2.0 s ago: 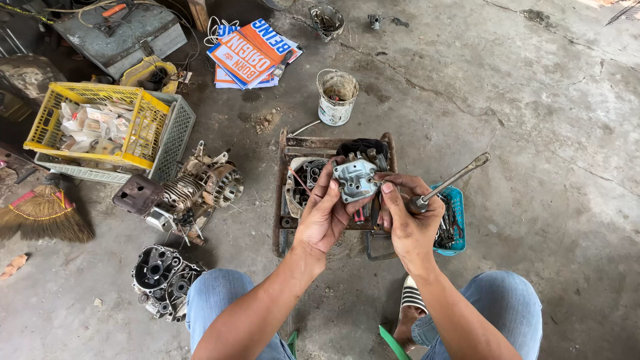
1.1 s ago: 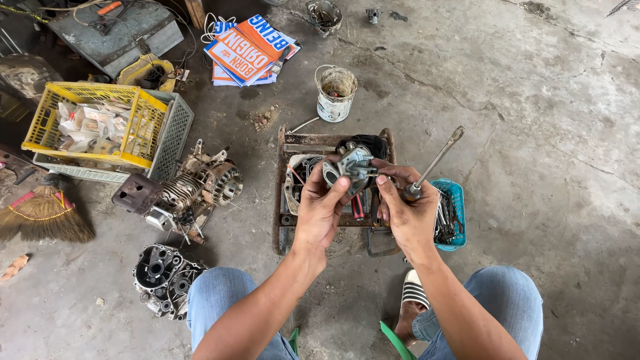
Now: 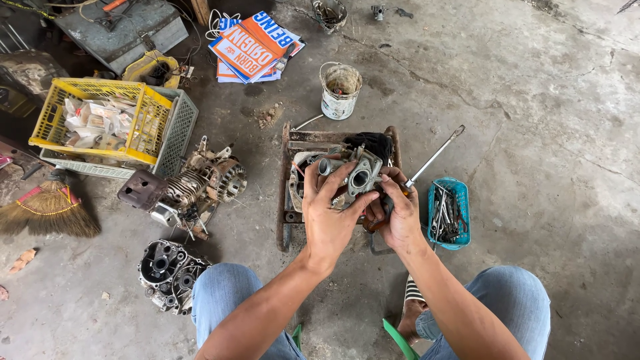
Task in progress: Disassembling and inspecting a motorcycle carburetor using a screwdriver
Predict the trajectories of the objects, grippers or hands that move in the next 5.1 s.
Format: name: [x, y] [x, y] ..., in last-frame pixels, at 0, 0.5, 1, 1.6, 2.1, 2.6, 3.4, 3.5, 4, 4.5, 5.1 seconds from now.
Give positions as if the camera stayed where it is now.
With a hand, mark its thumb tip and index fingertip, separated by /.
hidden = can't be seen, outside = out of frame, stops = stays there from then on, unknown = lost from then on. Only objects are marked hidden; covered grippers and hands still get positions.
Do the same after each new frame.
gray metal carburetor: [357, 174] [346, 164] [341, 169] [346, 167] [337, 169] [337, 168] [346, 164] [348, 164] [350, 162] [341, 162] [345, 169]
large flathead screwdriver with amber handle: [414, 178] [426, 179] [420, 187] [422, 188] [410, 192] [408, 190] [419, 184] [423, 184] [423, 202] [430, 172] [406, 172]
small brass carburetor jet: hidden hidden hidden hidden hidden hidden [372, 177] [376, 176] [373, 183] [391, 164] hidden
left hand: [380, 193]/[357, 163] [345, 185]/[337, 157] [338, 190]/[331, 157] [344, 183]/[337, 154] [344, 183]/[337, 154] [344, 181]/[330, 154] [355, 187]/[328, 165] [356, 194]/[330, 167] [352, 190]/[329, 170] [324, 175]/[324, 149] [322, 167]/[331, 141]
right hand: [386, 177]/[381, 172] [393, 172]/[391, 171] [379, 185]/[378, 182] [384, 182]/[381, 181] [373, 191]/[370, 189] [372, 188]/[371, 186] [381, 182]/[382, 179] [384, 181]/[385, 178] [378, 189]/[384, 185] [405, 163]/[396, 171] [378, 178]/[376, 178]

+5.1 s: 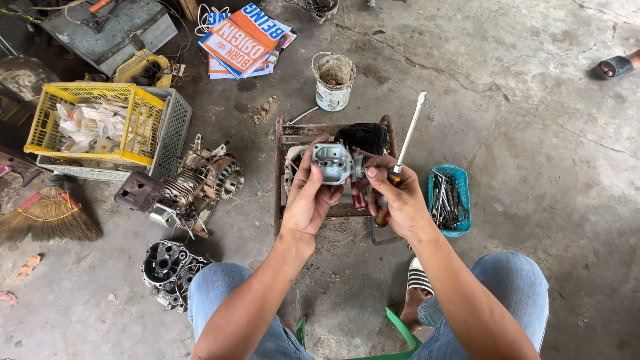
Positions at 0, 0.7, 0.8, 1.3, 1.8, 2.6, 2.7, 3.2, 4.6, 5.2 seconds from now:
gray metal carburetor: [336, 164] [333, 163] [330, 161] [319, 161] [319, 169] [333, 173] [339, 175] [338, 175] [343, 189] [349, 191]
large flathead screwdriver with amber handle: [399, 164] [388, 176] [386, 175] [376, 177] [407, 169] [401, 181] [403, 180] [394, 186] [367, 194] [374, 188]
small brass carburetor jet: hidden hidden hidden hidden [373, 169] [361, 173] [366, 173] [361, 177] hidden hidden
left hand: [312, 163]/[321, 136] [300, 154]/[324, 144] [346, 178]/[315, 141] [348, 188]/[314, 139] [341, 178]/[331, 152] [353, 191]/[332, 149] [357, 195]/[331, 159] [348, 190]/[328, 159] [345, 196]/[347, 176] [344, 195]/[353, 178]
right hand: [371, 172]/[369, 172] [357, 185]/[354, 187] [355, 183]/[353, 183] [352, 185]/[351, 183] [381, 170]/[382, 167] [368, 178]/[373, 175] [369, 176]/[373, 174] [364, 179]/[369, 179] [360, 190]/[360, 200] [365, 185]/[367, 200]

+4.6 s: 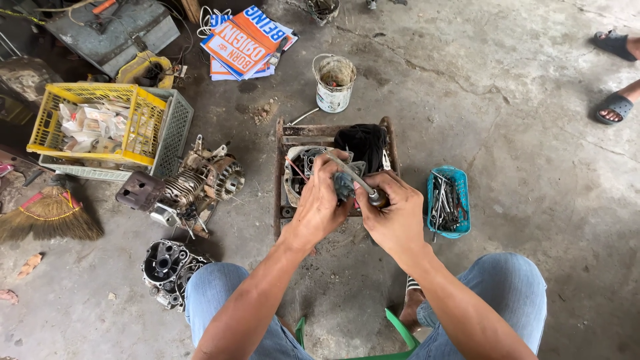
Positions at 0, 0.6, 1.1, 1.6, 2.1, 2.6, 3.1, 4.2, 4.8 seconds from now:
gray metal carburetor: [343, 184] [349, 186] [349, 185] [349, 184] [327, 164] [328, 175] [332, 191] [350, 192] [353, 193]
large flathead screwdriver with amber handle: [367, 188] [374, 183] [370, 183] [375, 181] [383, 163] [400, 145] [386, 151] [457, 202] [452, 200]
left hand: [345, 191]/[347, 170] [344, 191]/[353, 173] [353, 187]/[352, 174] [344, 192]/[349, 172] [354, 180]/[327, 145] [337, 173]/[330, 171] [337, 193]/[325, 168] [361, 196]/[367, 176] [363, 198]/[369, 177]
right hand: [359, 184]/[360, 194] [365, 180]/[366, 194] [360, 182]/[362, 193] [361, 181]/[362, 191] [384, 197]/[386, 153] [408, 176]/[417, 147] [388, 193]/[403, 161] [580, 259]/[522, 210] [567, 250]/[513, 202]

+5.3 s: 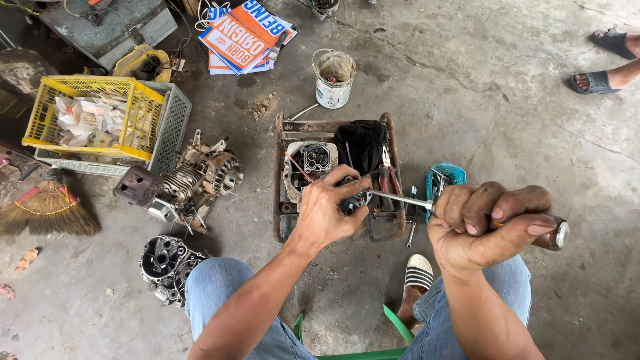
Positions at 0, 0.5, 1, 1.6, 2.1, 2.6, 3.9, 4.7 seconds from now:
gray metal carburetor: [352, 197] [351, 199] [344, 190] [331, 196] [328, 196] [336, 197] [342, 173] [342, 172]
large flathead screwdriver with amber handle: [450, 209] [438, 211] [441, 203] [446, 187] [407, 193] [387, 204] [386, 187] [384, 183]
left hand: [360, 204]/[368, 183] [358, 209]/[368, 188] [355, 197]/[361, 174] [345, 195]/[350, 186] [342, 195]/[346, 187] [353, 195]/[352, 176] [353, 184]/[347, 169] [355, 187]/[349, 170]
right hand: [542, 235]/[506, 214] [501, 201]/[483, 218] [525, 212]/[500, 208] [408, 175]/[406, 179] [374, 188]/[374, 186] [359, 203]/[361, 202] [360, 180]/[364, 175] [362, 178]/[364, 180]

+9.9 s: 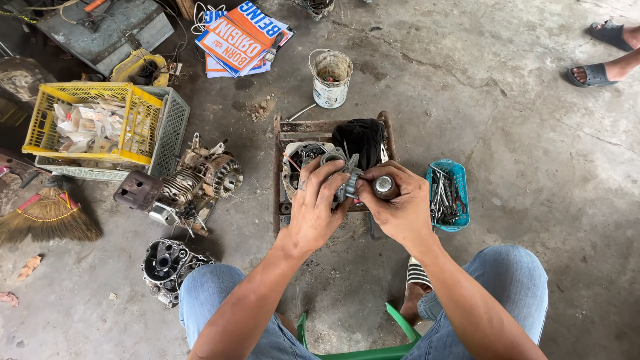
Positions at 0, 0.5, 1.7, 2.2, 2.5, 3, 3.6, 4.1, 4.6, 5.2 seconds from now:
gray metal carburetor: [342, 176] [343, 175] [342, 177] [320, 175] [304, 169] [313, 171] [312, 171] [332, 181] [335, 191] [341, 189]
large flathead screwdriver with amber handle: [384, 187] [377, 190] [398, 189] [376, 193] [404, 183] [362, 136] [355, 145] stops
left hand: [352, 191]/[349, 174] [351, 188]/[351, 173] [358, 202]/[338, 178] [304, 161]/[310, 146] [284, 152]/[296, 148] [297, 153]/[308, 150] [296, 152]/[308, 149] [298, 158]/[333, 160] [319, 173]/[339, 182] [330, 172]/[346, 169]
right hand: [361, 180]/[364, 184] [362, 179]/[364, 181] [373, 180]/[370, 178] [351, 196]/[349, 197] [400, 153]/[408, 142] [353, 144]/[366, 131] [352, 151]/[359, 139] [365, 187]/[361, 170] [351, 189]/[344, 188] [355, 190]/[351, 189]

